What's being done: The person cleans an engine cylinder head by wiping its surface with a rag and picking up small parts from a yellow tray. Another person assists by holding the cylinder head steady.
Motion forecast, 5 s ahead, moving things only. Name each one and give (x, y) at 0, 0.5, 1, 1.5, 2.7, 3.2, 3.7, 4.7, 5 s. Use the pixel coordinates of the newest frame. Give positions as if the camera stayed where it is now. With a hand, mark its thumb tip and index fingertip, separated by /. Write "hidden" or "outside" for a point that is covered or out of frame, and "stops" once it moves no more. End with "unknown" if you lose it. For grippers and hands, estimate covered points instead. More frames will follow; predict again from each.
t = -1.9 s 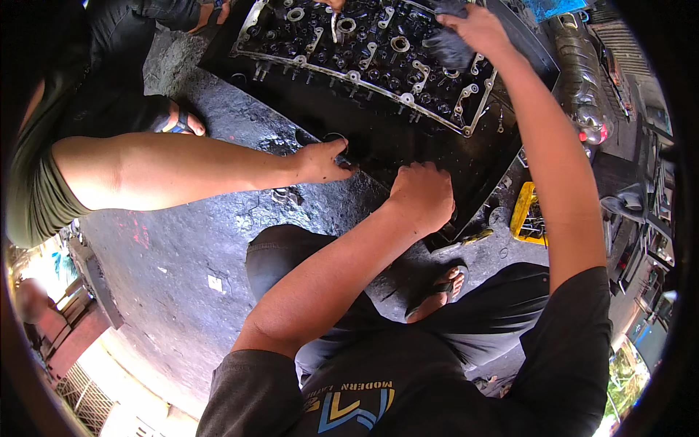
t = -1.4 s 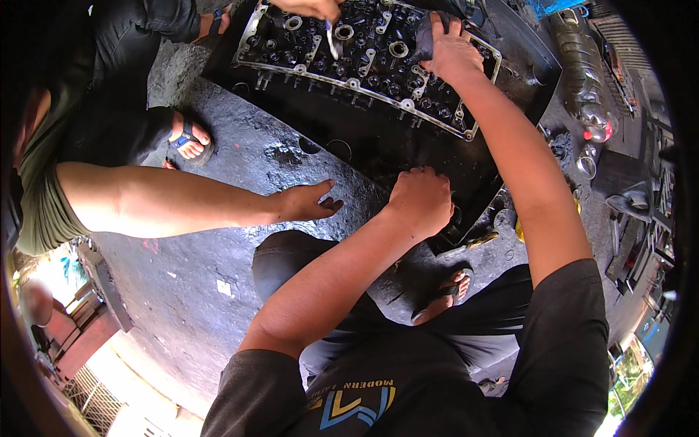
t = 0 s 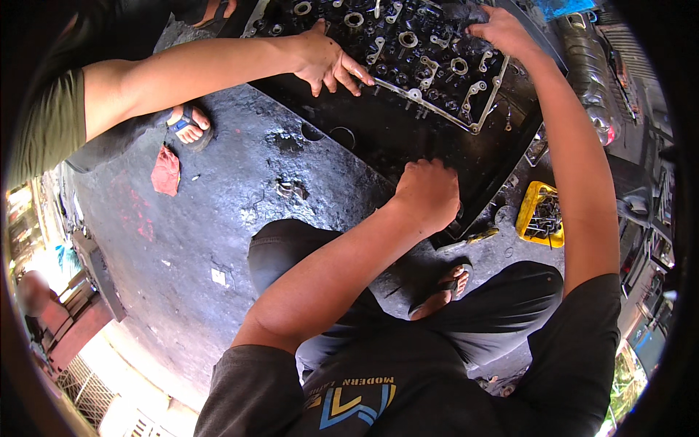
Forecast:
dark grey rag: (470, 22) (444, 29) (421, 16) (426, 7) (395, 32) (442, 39) (404, 45) (418, 44) (423, 11)
left hand: (452, 198)/(440, 181) (452, 197)/(440, 178) (444, 194)/(431, 177) (441, 191)/(428, 174) (444, 197)/(431, 178) (456, 199)/(444, 181) (443, 191)/(431, 171) (450, 198)/(438, 177) (448, 197)/(437, 178)
right hand: (472, 31)/(480, 20) (448, 49)/(459, 25) (396, 32)/(422, 16) (392, 36)/(414, 32) (396, 40)/(403, 32) (443, 28)/(442, 23) (385, 29)/(409, 25) (415, 25)/(424, 24) (418, 27)/(424, 6)

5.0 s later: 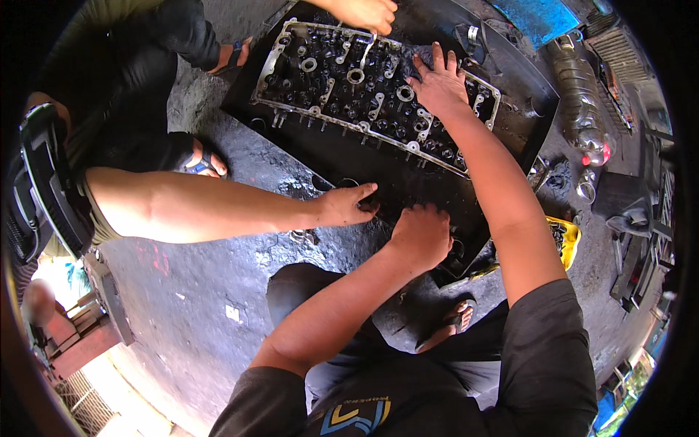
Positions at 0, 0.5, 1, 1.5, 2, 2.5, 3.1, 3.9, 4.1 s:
dark grey rag: (418, 61) (423, 60) (428, 55) (430, 60) (430, 201) (423, 191) (477, 79) (467, 96) (483, 157)
left hand: (446, 240)/(436, 223) (448, 235)/(437, 219) (453, 238)/(442, 220) (447, 240)/(435, 222) (411, 245)/(402, 241) (411, 198)/(406, 175) (411, 179)/(410, 148) (415, 185)/(416, 151) (413, 185)/(413, 154)
right hand: (414, 77)/(419, 55) (419, 77)/(427, 58) (434, 72)/(424, 51) (427, 76)/(433, 62) (444, 219)/(439, 202) (433, 215)/(423, 198) (483, 106)/(472, 86) (488, 102)/(480, 78) (507, 174)/(496, 143)

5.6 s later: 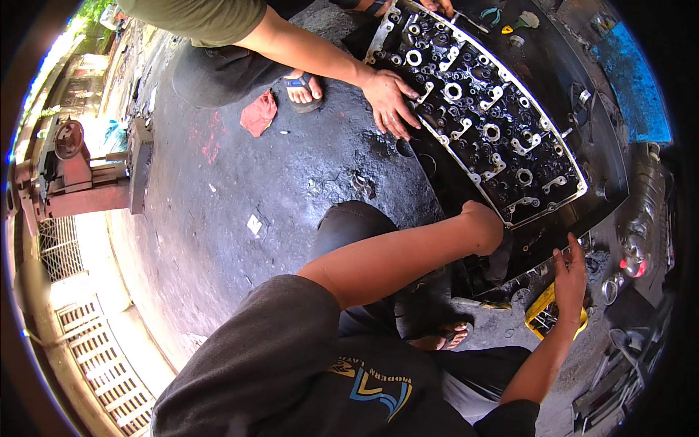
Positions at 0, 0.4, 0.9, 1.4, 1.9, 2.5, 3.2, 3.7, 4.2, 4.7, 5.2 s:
dark grey rag: (497, 260) (497, 260) (497, 260) (497, 260) (497, 260) (497, 260) (497, 260) (497, 260) (497, 260) (500, 254) (554, 230)
metal band clamp: (582, 98) (582, 98) (582, 98) (582, 98) (582, 98) (582, 98) (582, 98) (601, 116) (611, 281) (610, 289) (610, 289)
left hand: (477, 246)/(478, 241) (475, 246)/(476, 240) (484, 250)/(485, 240) (485, 249)/(487, 240) (488, 243)/(492, 226) (488, 242)/(484, 222) (490, 241)/(485, 221) (490, 242)/(481, 225) (483, 248)/(481, 234) (491, 250)/(492, 223) (544, 244)/(553, 221)
right hand: (559, 253)/(571, 234) (552, 254)/(563, 234) (554, 256)/(564, 236) (551, 251)/(560, 231) (553, 250)/(563, 229) (595, 155)/(600, 143) (562, 92)/(573, 93) (600, 95)/(596, 97) (627, 265)/(626, 266) (560, 325)/(573, 312) (545, 323)/(559, 307)

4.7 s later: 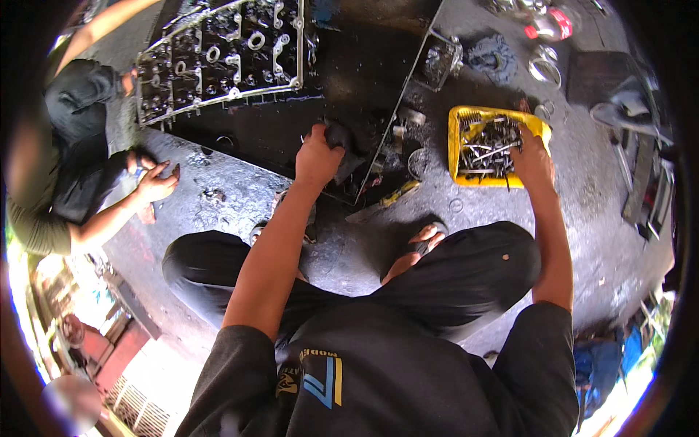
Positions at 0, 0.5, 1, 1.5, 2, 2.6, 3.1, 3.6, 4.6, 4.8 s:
dark grey rag: (342, 147) (373, 73) stops
bunch of curved metal rings: hidden hidden (339, 172) (339, 172) (339, 172) (350, 153) (396, 11) hidden hidden hidden
few steel engine valves: hidden hidden hidden (507, 145) (514, 151) (496, 167) (500, 163) (495, 156) (490, 159) (490, 160)
left hand: (337, 150)/(320, 128) (378, 95)/(363, 67) (326, 150)/(318, 137) (325, 157)/(310, 137) (339, 180)/(339, 148) (342, 150)/(341, 139) (386, 19)/(385, 18) (332, 179)/(317, 162) (367, 36)/(367, 28) (352, 75)/(352, 64)
right hand: (514, 154)/(519, 128) (499, 164)/(499, 135) (505, 163)/(503, 151) (519, 164)/(518, 161) (520, 169)/(522, 160) (507, 183)/(507, 177) (507, 178)/(506, 171) (501, 168)/(500, 162) (492, 173)/(493, 168) (492, 173)/(493, 167)

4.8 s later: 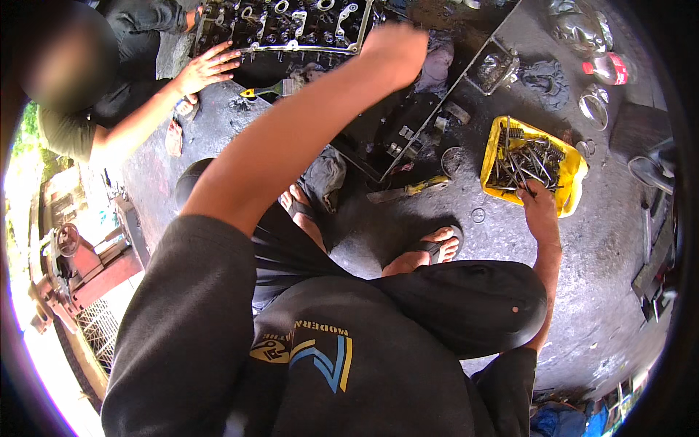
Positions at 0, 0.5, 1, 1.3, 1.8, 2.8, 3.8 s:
dark grey rag: (435, 63) (435, 63) (435, 63) (435, 63) (430, 51) (346, 86) (360, 123)
few steel engine valves: (522, 182) (527, 185) (441, 106) (362, 105) (368, 95) hidden (342, 101)
left hand: (409, 57)/(412, 48) (399, 115)/(414, 84) (349, 82)/(349, 83) (379, 133)/(377, 125) (361, 130)/(361, 135) (351, 95)/(368, 97) (347, 118)/(346, 121)
right hand: (522, 192)/(524, 187) (528, 195)/(528, 192) (458, 123)/(463, 128) (362, 114)/(366, 117) (423, 85)/(432, 55) (348, 104)/(365, 91) (443, 136)/(438, 118)

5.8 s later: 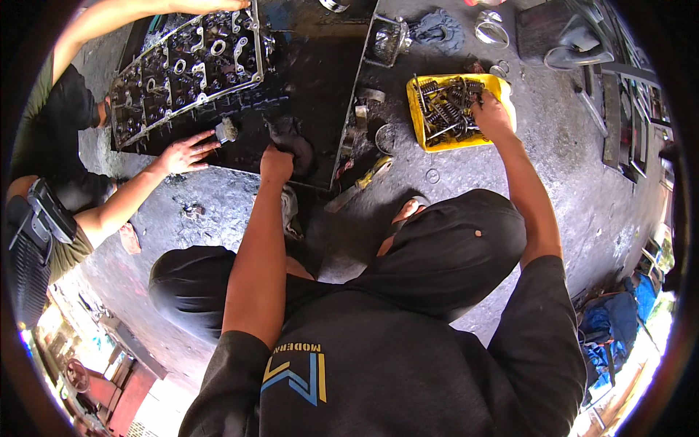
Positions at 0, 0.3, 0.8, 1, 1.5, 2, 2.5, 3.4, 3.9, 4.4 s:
bunch of steel engine valves: (478, 101) (498, 100) (479, 85) (371, 93) (300, 143) (315, 137) (315, 137) (315, 137) (315, 137) hidden
steel engine valve: hidden hidden hidden hidden hidden hidden hidden hidden (484, 109) (297, 118)
right hand: (473, 103)/(482, 96) (497, 90)/(503, 90) (483, 84)/(466, 63) (388, 91)/(363, 76) (306, 135)/(311, 132) (448, 104)/(472, 103) (461, 112)/(468, 111) (460, 130)/(454, 119) (478, 111)/(482, 105) (305, 136)/(312, 133)

